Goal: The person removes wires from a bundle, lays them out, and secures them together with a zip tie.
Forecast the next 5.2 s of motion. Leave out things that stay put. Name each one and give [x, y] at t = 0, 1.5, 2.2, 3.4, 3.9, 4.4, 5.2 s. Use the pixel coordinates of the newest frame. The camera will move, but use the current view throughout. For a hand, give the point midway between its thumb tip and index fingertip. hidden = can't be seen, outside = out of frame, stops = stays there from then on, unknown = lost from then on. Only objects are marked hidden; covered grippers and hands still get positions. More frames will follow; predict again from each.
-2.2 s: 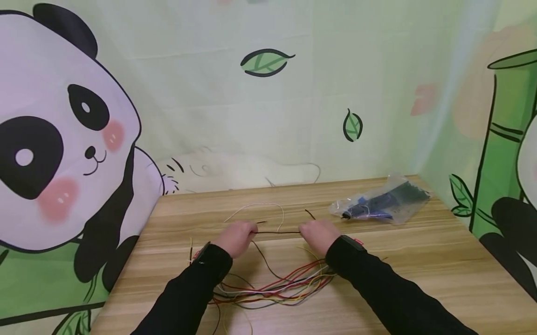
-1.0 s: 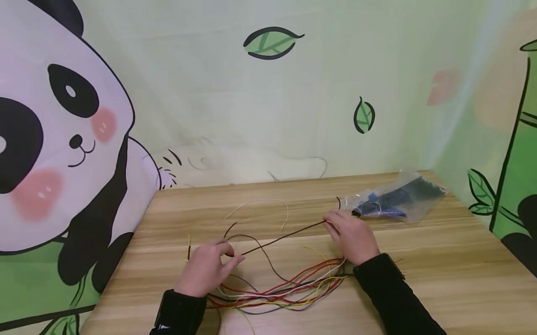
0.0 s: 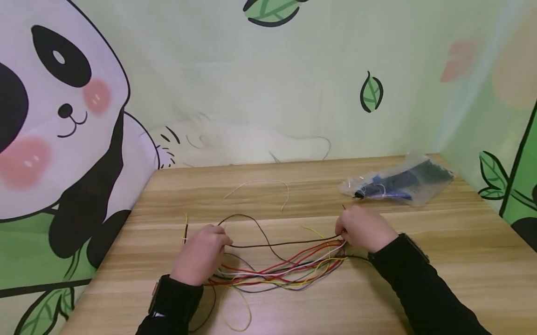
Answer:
white wire: [267, 180] [267, 180] [269, 183] [282, 207] [299, 217] [305, 225] [297, 263]
left hand: [227, 238] [263, 209] [253, 209] [279, 217] [270, 222] [259, 233] [256, 254]
right hand: [331, 229] [293, 209] [285, 204] [283, 197] [321, 185] [345, 188] [335, 217]

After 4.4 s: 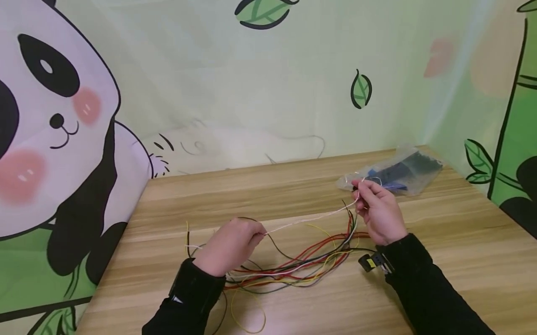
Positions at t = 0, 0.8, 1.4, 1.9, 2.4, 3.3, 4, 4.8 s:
white wire: [309, 221] [302, 260] [301, 262] [301, 261] [302, 263] [293, 263] stops
left hand: [262, 233] [260, 254] [254, 254] [257, 251] [268, 233] stops
right hand: [344, 182] [335, 212] [330, 223] [330, 216] [346, 193] [343, 189] [339, 191] [327, 187]

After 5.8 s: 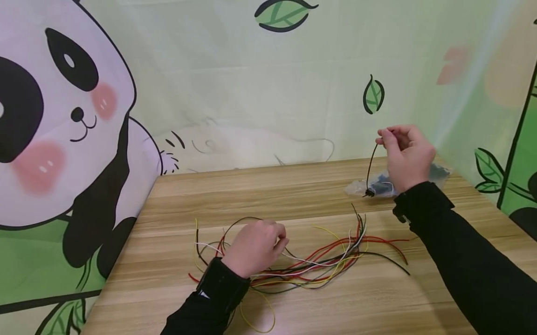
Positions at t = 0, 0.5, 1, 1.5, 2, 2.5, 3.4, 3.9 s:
black zip tie: [371, 162] [360, 142] [295, 170] [268, 182] [259, 190] [260, 191] [267, 195] [275, 190]
left hand: [282, 236] [280, 232] [275, 202] [274, 204] [270, 203] [273, 205] [277, 206] [284, 205]
right hand: [371, 134] [366, 139] [300, 196] [279, 246] [279, 231] [281, 226] [282, 233] [288, 234]

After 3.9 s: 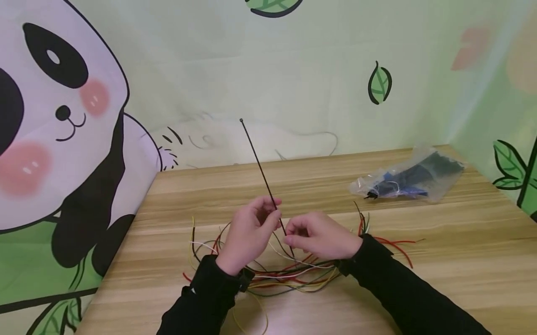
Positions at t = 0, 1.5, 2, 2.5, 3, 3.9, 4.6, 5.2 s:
black zip tie: [268, 190] [292, 208] [295, 202] [300, 217] [302, 242] [302, 256] [302, 251] [297, 259]
left hand: [278, 206] [286, 201] [277, 189] [292, 201] [298, 214] [295, 218] stops
right hand: [282, 237] [286, 211] [292, 210] [292, 217] [294, 222] [301, 289] [295, 293] [295, 302]

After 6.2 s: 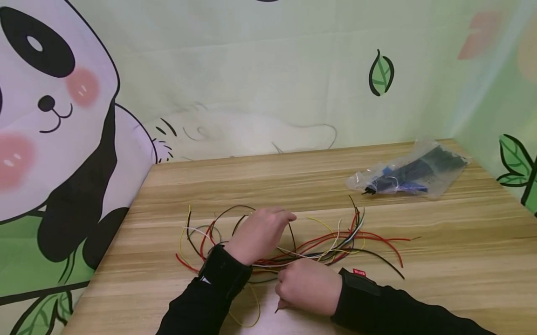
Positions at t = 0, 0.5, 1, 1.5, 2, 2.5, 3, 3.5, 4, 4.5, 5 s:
black zip tie: [295, 254] [301, 255] [298, 251] [290, 250] [282, 249] [287, 251] [292, 253] [293, 251] [293, 254] [294, 252] [298, 252]
left hand: [286, 216] [285, 216] [291, 221] [292, 228] [295, 230] [294, 222] [290, 224] [289, 222] [289, 222] [286, 226] [288, 228]
right hand: [280, 289] [282, 286] [275, 278] [279, 262] [279, 256] [278, 248] [282, 243] [283, 240] [283, 241] [284, 236] [286, 221]

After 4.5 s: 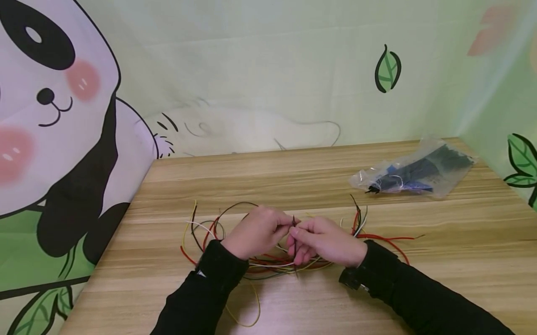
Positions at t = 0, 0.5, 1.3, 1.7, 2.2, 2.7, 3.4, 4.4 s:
bundle of multicolored wires: [289, 264] [290, 264] [290, 263] [289, 262] [290, 261] [290, 264] [292, 259] [290, 253]
black zip tie: [295, 251] [299, 251] [292, 242] [293, 236] [293, 231] [288, 224] [295, 216] [290, 203]
left hand: [287, 225] [290, 227] [283, 206] [286, 207] [290, 218] [283, 203] [292, 243] [284, 246]
right hand: [285, 234] [288, 219] [286, 233] [289, 239] [288, 235] [287, 249] [291, 228] [287, 204]

